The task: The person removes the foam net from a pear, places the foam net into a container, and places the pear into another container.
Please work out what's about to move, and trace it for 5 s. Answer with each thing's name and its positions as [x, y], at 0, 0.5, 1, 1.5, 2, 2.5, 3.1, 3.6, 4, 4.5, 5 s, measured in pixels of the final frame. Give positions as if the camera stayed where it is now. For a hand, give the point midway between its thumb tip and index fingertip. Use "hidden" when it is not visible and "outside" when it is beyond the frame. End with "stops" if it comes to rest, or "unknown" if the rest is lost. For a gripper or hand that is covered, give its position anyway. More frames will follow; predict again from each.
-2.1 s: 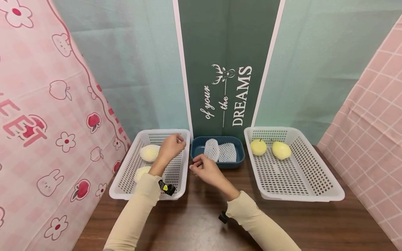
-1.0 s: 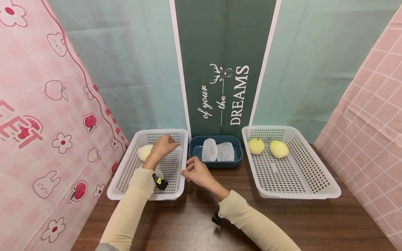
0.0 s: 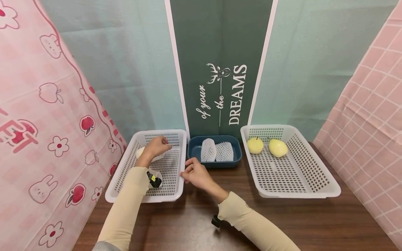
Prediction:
yellow pear: [142, 153] [142, 153] [142, 153] [142, 153] [142, 153] [149, 155] [149, 155] [151, 154] [153, 151] [157, 148] [160, 146]
white foam net: [144, 153] [144, 153] [144, 153] [144, 153] [144, 153] [156, 154] [156, 152] [156, 152] [157, 149] [161, 146] [162, 143]
left hand: [172, 145] [166, 144] [161, 143] [159, 147] [160, 152] [154, 157] [156, 155] [157, 155] [160, 152] [162, 150] [164, 147]

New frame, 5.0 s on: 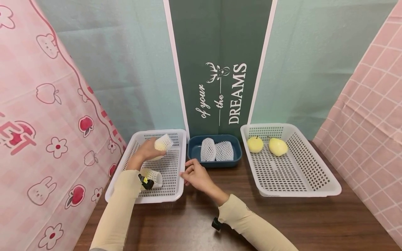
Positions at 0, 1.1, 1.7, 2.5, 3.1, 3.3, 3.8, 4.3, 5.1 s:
yellow pear: [160, 146] [165, 143] [171, 141] [182, 141] [192, 142] [195, 143] [202, 145] [209, 149] [215, 150]
white foam net: [163, 144] [168, 141] [174, 139] [185, 138] [195, 138] [197, 139] [204, 142] [212, 145] [216, 147]
left hand: [164, 147] [170, 144] [177, 142] [190, 141] [201, 143] [204, 143] [210, 145] [215, 148] [217, 150]
right hand: [185, 172] [186, 171] [193, 162] [195, 152] [203, 149] [206, 149] [212, 151] [220, 152] [226, 150]

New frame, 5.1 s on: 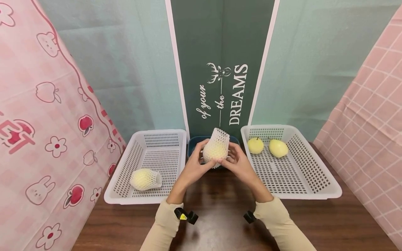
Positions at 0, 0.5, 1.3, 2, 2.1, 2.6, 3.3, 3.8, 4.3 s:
right hand: [226, 151] [224, 154] [224, 154] [223, 153] [223, 153] [236, 142] [237, 146] [233, 150] [231, 151]

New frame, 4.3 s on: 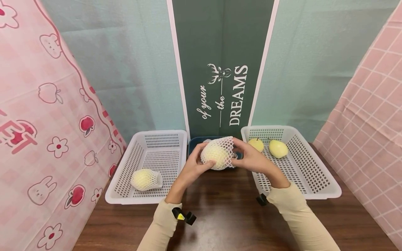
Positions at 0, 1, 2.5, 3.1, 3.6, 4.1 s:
yellow pear: [214, 155] [218, 155] [220, 153] [222, 151] [225, 151] [227, 150]

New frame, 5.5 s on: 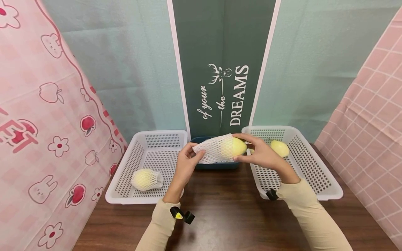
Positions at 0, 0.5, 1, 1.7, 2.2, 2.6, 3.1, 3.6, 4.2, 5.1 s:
yellow pear: [234, 147] [238, 145] [245, 145] [253, 143] [256, 143] [259, 144] [260, 146] [265, 148] [268, 152] [268, 156]
right hand: [238, 148] [241, 146] [248, 145] [257, 143] [260, 142] [263, 144] [266, 146] [269, 149] [272, 153] [272, 157]

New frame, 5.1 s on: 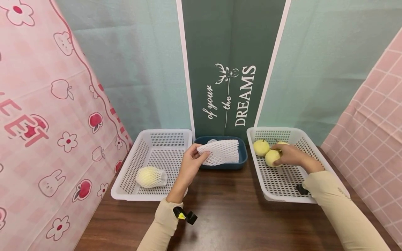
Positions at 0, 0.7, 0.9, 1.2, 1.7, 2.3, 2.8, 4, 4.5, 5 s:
white foam net: [220, 151] [220, 152] [220, 152] [220, 152] [221, 152] [225, 150] [229, 148] [232, 145] [230, 148] [226, 151]
left hand: [212, 152] [212, 153] [212, 153] [213, 152] [214, 152] [218, 150] [222, 147] [227, 147] [227, 150] [225, 153]
right hand: [278, 158] [277, 156] [277, 157] [277, 157] [276, 157] [273, 147] [256, 140] [245, 136] [240, 141] [236, 155]

